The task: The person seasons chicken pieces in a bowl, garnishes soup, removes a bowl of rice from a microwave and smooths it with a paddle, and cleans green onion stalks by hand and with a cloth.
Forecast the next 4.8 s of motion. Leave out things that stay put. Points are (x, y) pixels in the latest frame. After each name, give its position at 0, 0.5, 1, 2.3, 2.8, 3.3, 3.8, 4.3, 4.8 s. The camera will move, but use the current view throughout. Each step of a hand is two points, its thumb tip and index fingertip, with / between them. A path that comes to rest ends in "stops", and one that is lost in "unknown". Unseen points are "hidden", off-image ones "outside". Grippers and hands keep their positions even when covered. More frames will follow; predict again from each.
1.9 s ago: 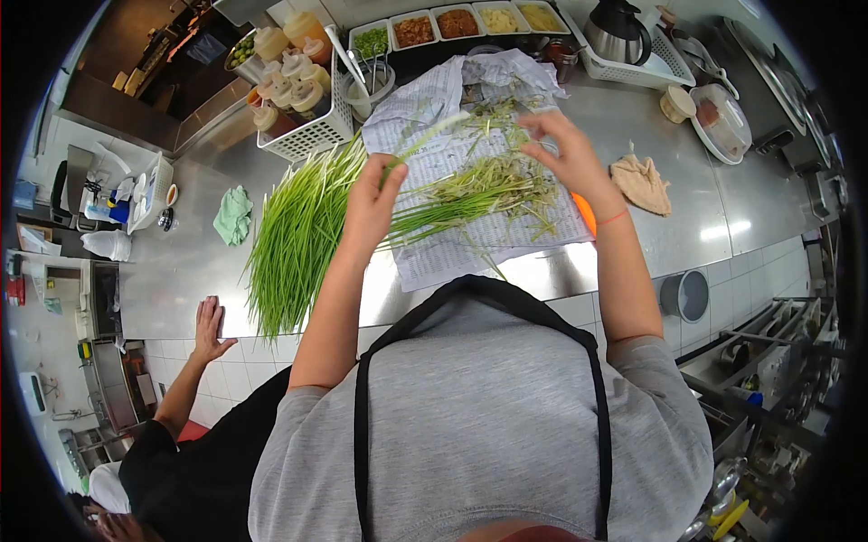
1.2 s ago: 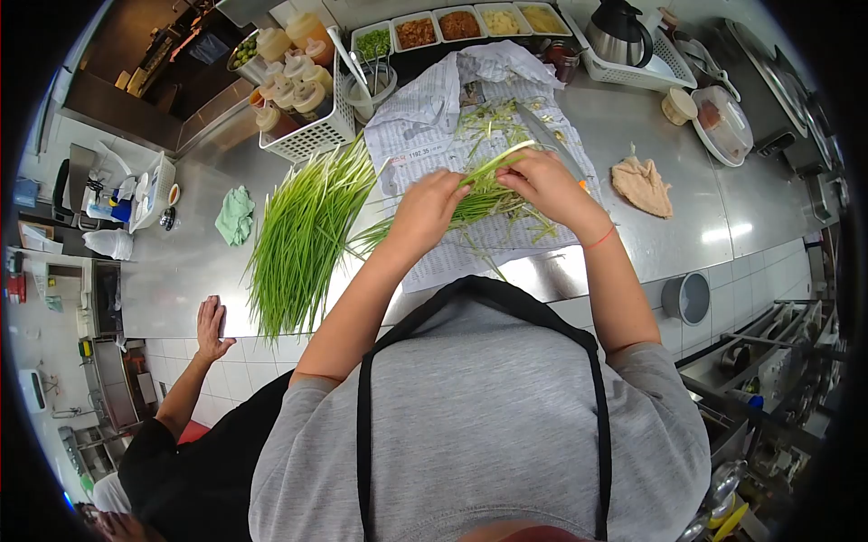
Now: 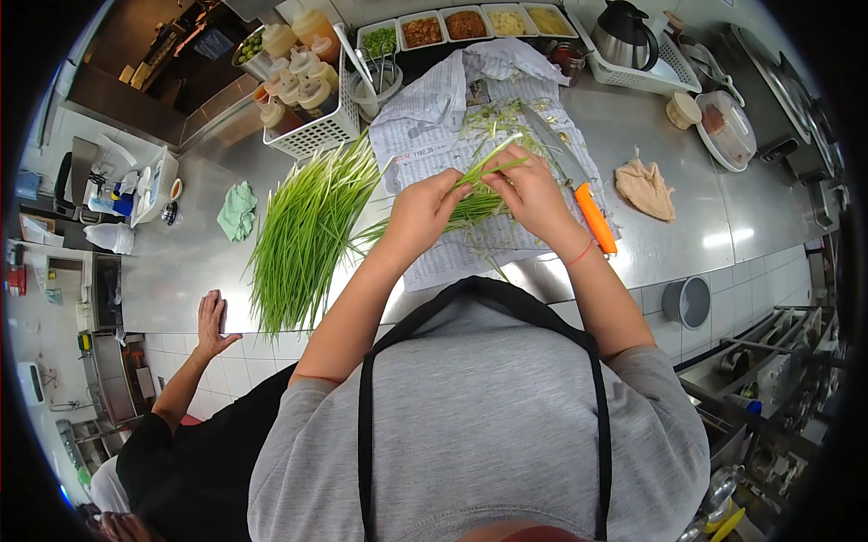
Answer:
small bunch of green onion stalks: (467, 176) (427, 171) (429, 174) (336, 243) (341, 227) (390, 181) (461, 182) (424, 178) (430, 186)
left hand: (465, 192)/(459, 186) (430, 182)/(425, 188) (442, 180)/(447, 188) (351, 259)/(355, 250) (354, 232)/(364, 237) (404, 183)/(416, 182) (458, 192)/(453, 190) (431, 191)/(436, 199) (443, 195)/(448, 205)
right hand: (488, 180)/(491, 175) (541, 146)/(541, 140) (502, 167)/(502, 162) (514, 78)/(514, 76) (538, 163)/(549, 162) (519, 192)/(518, 185) (503, 186)/(505, 184) (528, 154)/(531, 146) (463, 198)/(457, 191)

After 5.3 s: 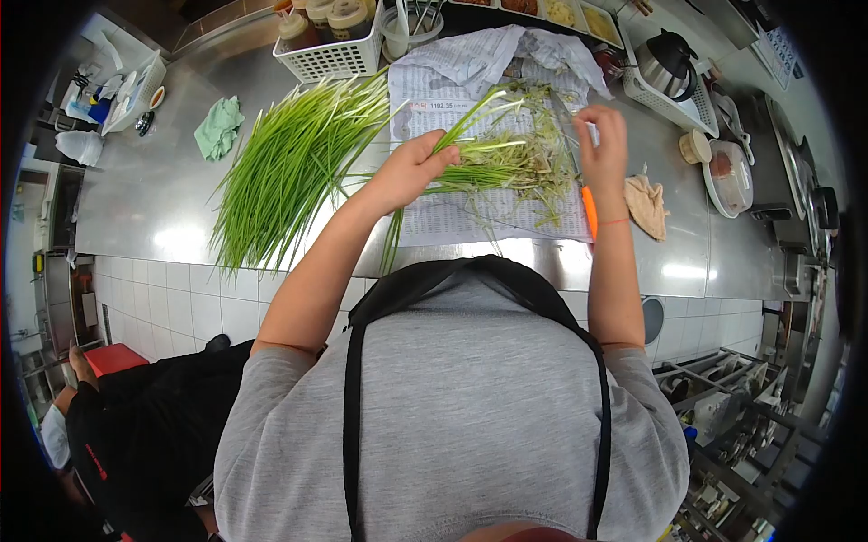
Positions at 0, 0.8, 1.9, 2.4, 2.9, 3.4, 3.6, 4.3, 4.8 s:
small bunch of green onion stalks: (449, 138) (465, 143) (410, 103) (406, 105) (476, 146) (477, 148) (475, 146) (465, 144) (455, 147)
left hand: (456, 154)/(454, 163) (465, 156)/(456, 153) (429, 112)/(418, 110) (427, 117)/(417, 112) (483, 157)/(471, 152) (486, 163)/(484, 168) (485, 163)/(481, 168) (477, 157)/(479, 163) (460, 161)/(454, 165)
right hand: (575, 125)/(580, 120) (505, 160)/(503, 151) (542, 150)/(548, 132) (528, 174)/(529, 168) (530, 158)/(534, 157) (510, 171)/(508, 160) (509, 173)/(507, 164) (508, 179)/(507, 172) (594, 139)/(599, 134)

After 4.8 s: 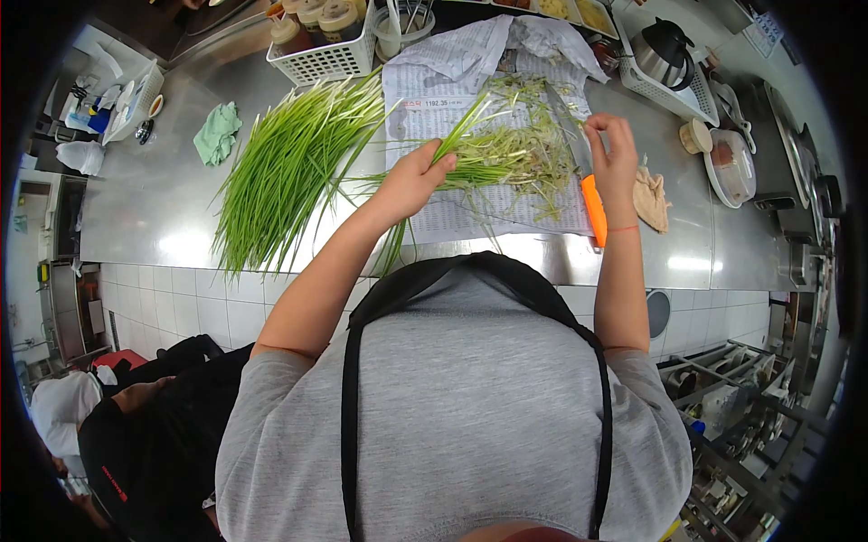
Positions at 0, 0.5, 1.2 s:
right hand: (589, 130)/(593, 125) (504, 162)/(504, 151) (505, 155)/(508, 154)

